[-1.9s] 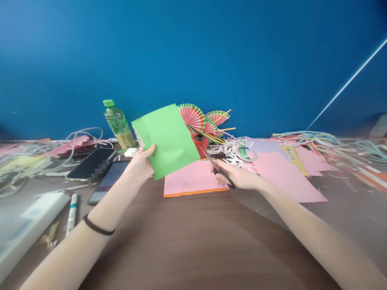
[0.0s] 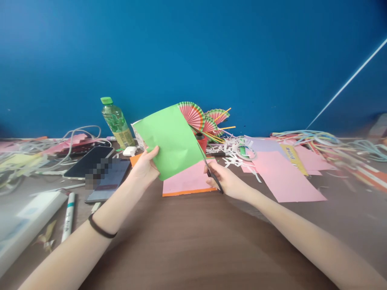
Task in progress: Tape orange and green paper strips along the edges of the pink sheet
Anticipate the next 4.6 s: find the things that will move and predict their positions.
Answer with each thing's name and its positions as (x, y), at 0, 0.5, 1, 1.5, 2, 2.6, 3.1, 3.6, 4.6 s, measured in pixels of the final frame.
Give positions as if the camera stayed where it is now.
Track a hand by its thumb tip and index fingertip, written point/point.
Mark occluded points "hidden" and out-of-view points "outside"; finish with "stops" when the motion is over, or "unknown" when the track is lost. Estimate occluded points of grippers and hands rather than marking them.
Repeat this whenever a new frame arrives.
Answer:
green paper sheet: (169, 141) (169, 141) (168, 142) (169, 142) (172, 148) (177, 152) (183, 155) stops
left hand: (161, 147)/(160, 137) (160, 148)/(161, 138) (160, 148)/(161, 139) (161, 148)/(161, 138) (159, 149)/(159, 138) (164, 153)/(163, 143) (171, 156)/(168, 142) stops

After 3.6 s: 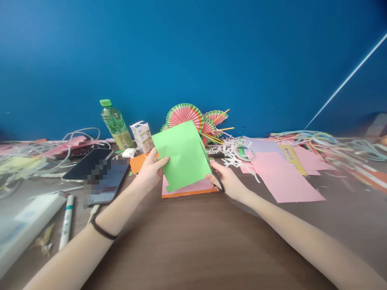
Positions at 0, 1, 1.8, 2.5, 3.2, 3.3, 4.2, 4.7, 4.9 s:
green paper sheet: (183, 155) (182, 157) (183, 156) (190, 166) (190, 166) (191, 166) (191, 168) (195, 173) (196, 174)
black-handled scissors: (211, 168) (210, 169) (211, 168) (214, 166) (214, 166) (214, 166) (214, 165) (216, 162) (217, 162)
left hand: (171, 158)/(168, 144) (171, 158)/(168, 144) (172, 158)/(168, 143) (180, 165)/(178, 151) (180, 165)/(178, 152) (180, 165)/(178, 151) (180, 166)/(179, 153) (185, 170)/(184, 156) (186, 171)/(184, 156)
right hand: (204, 177)/(207, 176) (204, 178)/(209, 177) (203, 177)/(208, 176) (207, 170)/(212, 174) (207, 171)/(213, 175) (207, 171)/(212, 174) (208, 171)/(212, 174) (209, 169)/(216, 173) (210, 167)/(218, 172)

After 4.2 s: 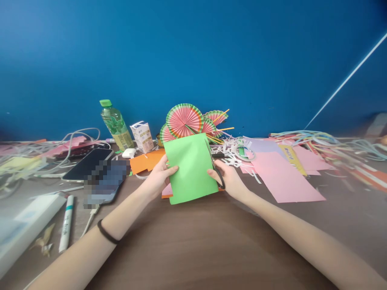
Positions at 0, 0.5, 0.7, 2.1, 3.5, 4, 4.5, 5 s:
green paper sheet: (191, 168) (195, 173) (196, 174) (192, 172) (180, 182) (175, 190) (183, 179) (187, 175)
black-handled scissors: (214, 165) (216, 162) (217, 162) (217, 161) (208, 175) (205, 180) (212, 170) (218, 159)
left hand: (180, 166)/(180, 153) (185, 171)/(184, 156) (186, 171)/(184, 156) (182, 169)/(181, 156) (180, 167)/(189, 173) unknown
right hand: (208, 171)/(212, 174) (209, 169)/(216, 173) (210, 167)/(218, 172) (211, 165)/(213, 169) (201, 181)/(206, 184) (200, 188)/(203, 191) (206, 178)/(210, 181) (213, 166)/(214, 171)

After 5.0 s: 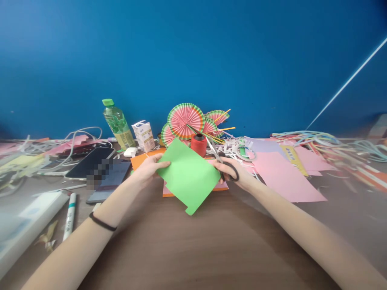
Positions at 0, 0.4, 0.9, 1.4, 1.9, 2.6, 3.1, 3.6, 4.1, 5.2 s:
green paper sheet: (188, 174) (191, 159) (193, 183) (186, 199) (181, 160) (184, 164) stops
black-handled scissors: (219, 159) (224, 161) (219, 168) (213, 168) (210, 172) stops
left hand: (173, 163)/(173, 159) (174, 160)/(172, 154) (184, 175)/(185, 169) (188, 180)/(192, 177) (171, 154)/(168, 145) (175, 158)/(172, 148) (175, 158)/(172, 150) stops
right hand: (214, 165)/(215, 171) (214, 165)/(217, 167) (213, 177)/(209, 176) (209, 176)/(215, 178) (206, 177)/(207, 181) (203, 180)/(204, 181) (203, 181)/(202, 181) (203, 181)/(201, 179) (202, 180)/(205, 181) (202, 180)/(208, 182)

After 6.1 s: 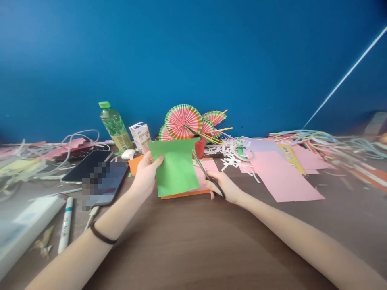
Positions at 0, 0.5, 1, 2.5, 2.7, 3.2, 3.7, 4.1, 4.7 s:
green paper sheet: (175, 167) (167, 167) (165, 173) (172, 181) (172, 181) (172, 181) (152, 171) (149, 169) (139, 172)
black-handled scissors: (206, 175) (210, 177) (212, 178) (209, 185) (209, 185) (209, 184) (227, 173) (240, 174) (239, 171)
short green paper strip: hidden hidden hidden (194, 187) (195, 186) (203, 197) stops
left hand: (166, 157)/(164, 150) (162, 157)/(162, 148) (163, 160)/(164, 152) (170, 166)/(174, 156) (170, 166)/(174, 157) (170, 166)/(174, 157) (148, 161)/(150, 152) (142, 160)/(142, 147) (199, 195)/(199, 184)
right hand: (200, 181)/(206, 185) (210, 187)/(218, 188) (215, 187)/(225, 187) (210, 194)/(220, 194) (211, 194)/(220, 194) (211, 195)/(221, 193) (222, 180)/(231, 177) (235, 178)/(238, 167) (223, 164)/(222, 166)

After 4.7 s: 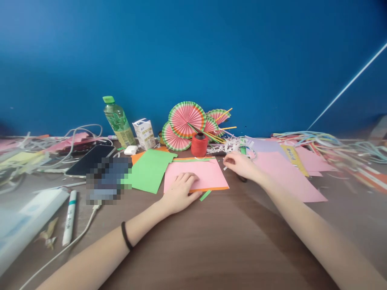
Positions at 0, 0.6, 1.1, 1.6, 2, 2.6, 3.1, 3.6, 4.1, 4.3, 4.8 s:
long green paper strip: (193, 160) (193, 160) (193, 160) (204, 177) (206, 193) (201, 200) (204, 201) (206, 195) stops
short green paper strip: (206, 195) (206, 195) (202, 196) (197, 198) (175, 198) (173, 199) (172, 199) (171, 199) stops
left hand: (201, 193)/(201, 182) (203, 198)/(201, 178) (198, 200)/(199, 178) (192, 199)/(191, 181) (169, 200)/(171, 186) (166, 201)/(177, 187) (188, 204)/(185, 192) (189, 194)/(185, 191) (174, 196)/(176, 192) (172, 198)/(178, 191) (171, 198)/(176, 191)
right hand: (226, 163)/(225, 164) (220, 157)/(221, 159) (204, 160)/(209, 162) (228, 180)/(233, 180) (230, 189)/(234, 189) (225, 192)/(236, 193) (229, 191)/(239, 190) (244, 166)/(240, 166) (241, 161)/(240, 160) (241, 162)/(238, 162) (241, 162)/(238, 164)

